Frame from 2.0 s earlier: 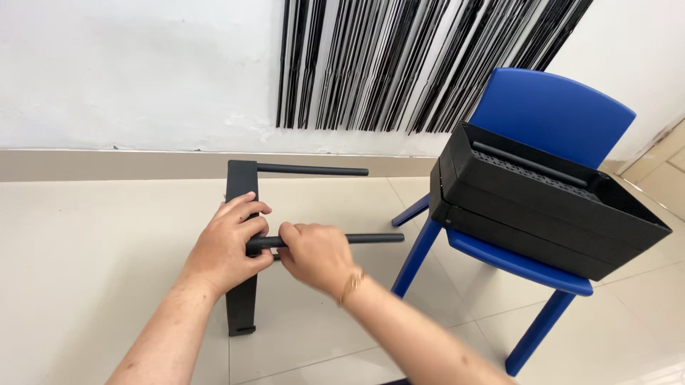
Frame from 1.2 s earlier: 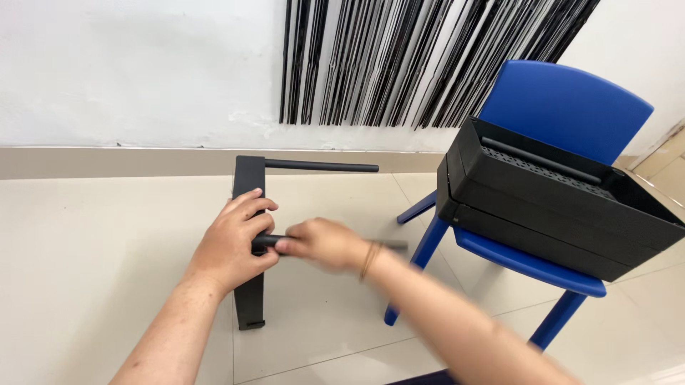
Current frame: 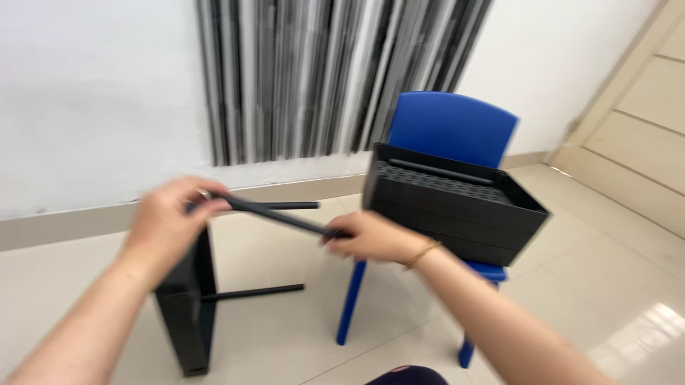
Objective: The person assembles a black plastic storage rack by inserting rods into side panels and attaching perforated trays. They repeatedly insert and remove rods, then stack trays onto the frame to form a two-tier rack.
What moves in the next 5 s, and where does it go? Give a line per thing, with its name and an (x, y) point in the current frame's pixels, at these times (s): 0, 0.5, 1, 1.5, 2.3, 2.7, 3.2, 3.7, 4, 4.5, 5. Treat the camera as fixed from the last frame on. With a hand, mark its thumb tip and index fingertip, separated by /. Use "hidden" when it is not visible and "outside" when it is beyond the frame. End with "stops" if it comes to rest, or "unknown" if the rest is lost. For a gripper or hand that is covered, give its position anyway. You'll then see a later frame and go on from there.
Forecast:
black perforated tray: (188, 294) (188, 294) (188, 294) (180, 279) (159, 314) (179, 310) (175, 307) (160, 300) (205, 280) (224, 267) (224, 267)
black rod: (273, 216) (436, 168) (433, 173) (439, 177) stops
black rod: (273, 205) (273, 205) (273, 205) (246, 207) (252, 231) (273, 244) (268, 271) (294, 262) (279, 271) (270, 263) (380, 152)
black rod: (255, 292) (255, 292) (255, 292) (249, 290) (229, 230) (243, 227) (257, 231) (234, 211) (281, 219) (286, 212) (286, 212)
left hand: (225, 207)/(222, 193) (398, 151)/(399, 138) (336, 158)/(331, 135) (190, 243)/(157, 235) (194, 252)/(191, 241) (215, 271)/(212, 249) (201, 277)/(207, 268) (145, 276)/(156, 257) (202, 307)/(214, 286) (221, 272)/(205, 240) (332, 146)/(329, 133)
right hand: (330, 246)/(325, 246) (506, 196)/(505, 177) (486, 185)/(486, 175) (308, 214)/(297, 205) (244, 246)/(248, 238) (227, 261)/(229, 256) (224, 286)/(241, 278) (253, 256)/(275, 270) (255, 257)/(242, 257) (246, 266)/(236, 253) (446, 168)/(440, 161)

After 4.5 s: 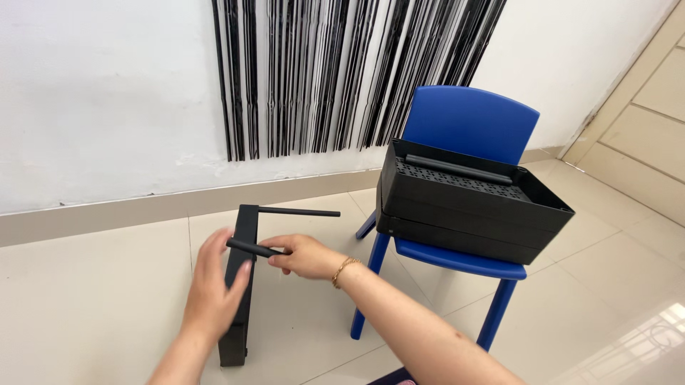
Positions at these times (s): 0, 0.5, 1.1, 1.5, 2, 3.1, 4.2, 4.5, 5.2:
black perforated tray: (240, 287) (240, 287) (240, 287) (240, 287) (140, 282) (190, 302) (217, 288) (227, 282) (235, 282)
black rod: (289, 259) (403, 147) (459, 170) (458, 176) stops
black rod: (300, 212) (300, 212) (300, 212) (300, 212) (141, 216) (280, 231) (306, 255) (315, 270) (309, 276)
left hand: (244, 267)/(229, 236) (355, 142)/(352, 129) (341, 155)/(338, 135) (143, 313)/(96, 307) (141, 358)/(129, 342) (221, 251)/(217, 230) (243, 277)/(249, 258) (249, 281)/(257, 265) (251, 283)/(261, 263)
right hand: (268, 261)/(257, 249) (470, 163)/(463, 156) (525, 192)/(520, 187) (366, 202)/(357, 198) (195, 299)/(178, 294) (294, 216)/(263, 239) (262, 276)/(271, 257) (269, 274)/(286, 286) (277, 269)/(282, 290)

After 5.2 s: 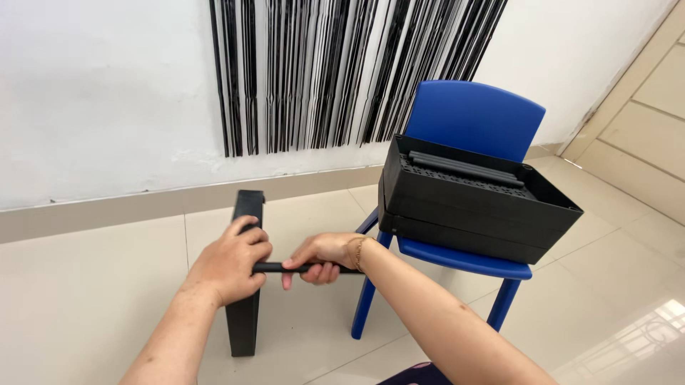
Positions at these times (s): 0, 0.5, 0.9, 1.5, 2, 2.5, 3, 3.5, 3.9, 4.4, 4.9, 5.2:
black perforated tray: (245, 274) (241, 266) (245, 268) (242, 260) (242, 158) (497, 88) (473, 159) (471, 158) (476, 155) (557, 158) stops
black rod: (316, 268) (316, 272) (322, 260) (473, 170) (467, 178) stops
left hand: (258, 275)/(267, 255) (245, 266)/(251, 253) (243, 267)/(252, 240) (257, 257)/(234, 217) (193, 154)/(178, 138) (428, 85)/(398, 49) (404, 142)/(387, 128) (402, 143)/(387, 133) (418, 140)/(379, 126) (529, 161)/(514, 81) (521, 229)/(507, 147) (514, 229)/(503, 148)
right hand: (284, 261)/(288, 282) (289, 264)/(298, 288) (321, 259)/(299, 250) (467, 173)/(450, 168) (457, 146)/(452, 126) (582, 122)/(606, 102) (552, 190)/(564, 181) (549, 198)/(563, 192) (543, 200)/(571, 174) (580, 173)/(646, 118) (530, 231)/(599, 176) (545, 230)/(608, 176)

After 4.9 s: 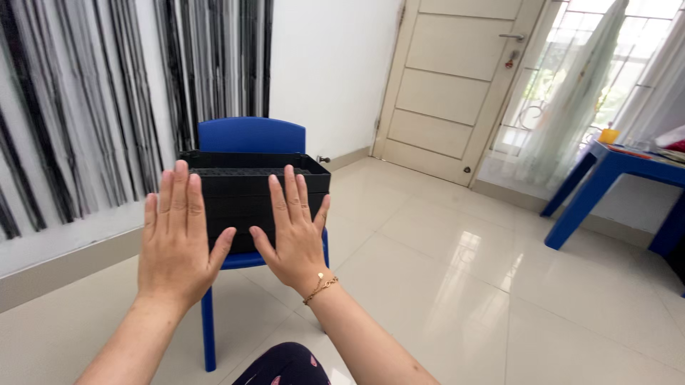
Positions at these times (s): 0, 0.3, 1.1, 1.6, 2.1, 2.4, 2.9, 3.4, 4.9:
black perforated tray: (248, 174) (248, 174) (248, 174) (247, 182) (183, 156) outside outside outside outside
left hand: (232, 232)/(193, 178) (230, 233)/(194, 179) (226, 233)/(195, 185) (189, 205)/(177, 186) (98, 193)/(92, 184) outside outside outside (225, 196)/(230, 186)
right hand: (254, 230)/(275, 180) (266, 226)/(283, 179) (280, 230)/(289, 187) (306, 201)/(309, 183) (261, 189)/(266, 176) (119, 252)/(123, 233) outside outside (279, 216)/(282, 201)

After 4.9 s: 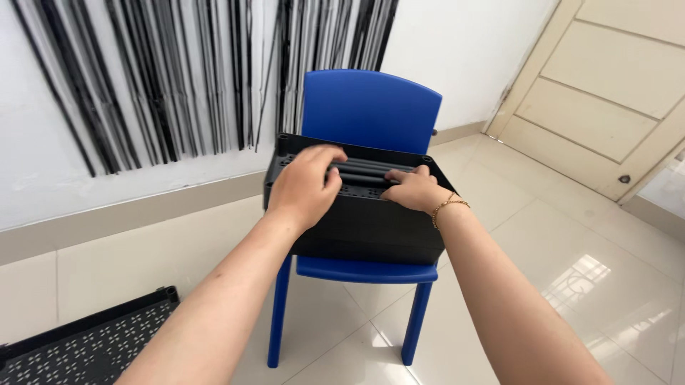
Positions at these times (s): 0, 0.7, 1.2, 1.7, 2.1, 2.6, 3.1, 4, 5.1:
black perforated tray: (91, 344) (91, 344) (102, 358) (79, 359) (74, 359) (80, 353) (81, 366) (82, 365) (108, 323)
black rod: (366, 179) (268, 126) (213, 289) (195, 307) (195, 314) (147, 328) (144, 331) (149, 329) hidden
left hand: (333, 170)/(340, 157) (106, 371)/(105, 342) outside (175, 371)/(174, 348) (170, 370)/(171, 347) (176, 359)/(176, 354) (181, 365)/(178, 351) (183, 364)/(180, 352) (321, 164)/(317, 136)
right hand: (384, 199)/(388, 178) (247, 125)/(254, 116) (187, 319)/(192, 317) (173, 336)/(178, 335) (170, 345)/(172, 344) (140, 286)/(144, 308) (112, 305)/(149, 307) (114, 314)/(141, 314) (372, 192)/(374, 159)

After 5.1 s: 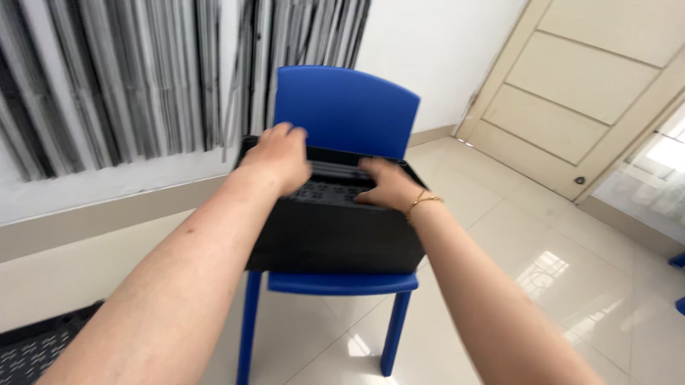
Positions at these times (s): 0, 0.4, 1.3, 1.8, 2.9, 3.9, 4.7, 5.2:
black perforated tray: (43, 344) (43, 344) (43, 344) (54, 366) (127, 331) (89, 329) (101, 332) (95, 322)
black rod: (334, 176) (326, 179) outside outside outside outside outside outside
black rod: hidden hidden (109, 344) (109, 344) (154, 283) (109, 253) (141, 244) (114, 237)
left hand: (302, 167)/(298, 137) (284, 189)/(283, 165) outside outside outside outside outside outside/(60, 382)
right hand: (355, 197)/(357, 163) (359, 196)/(359, 178) outside outside outside outside outside outside

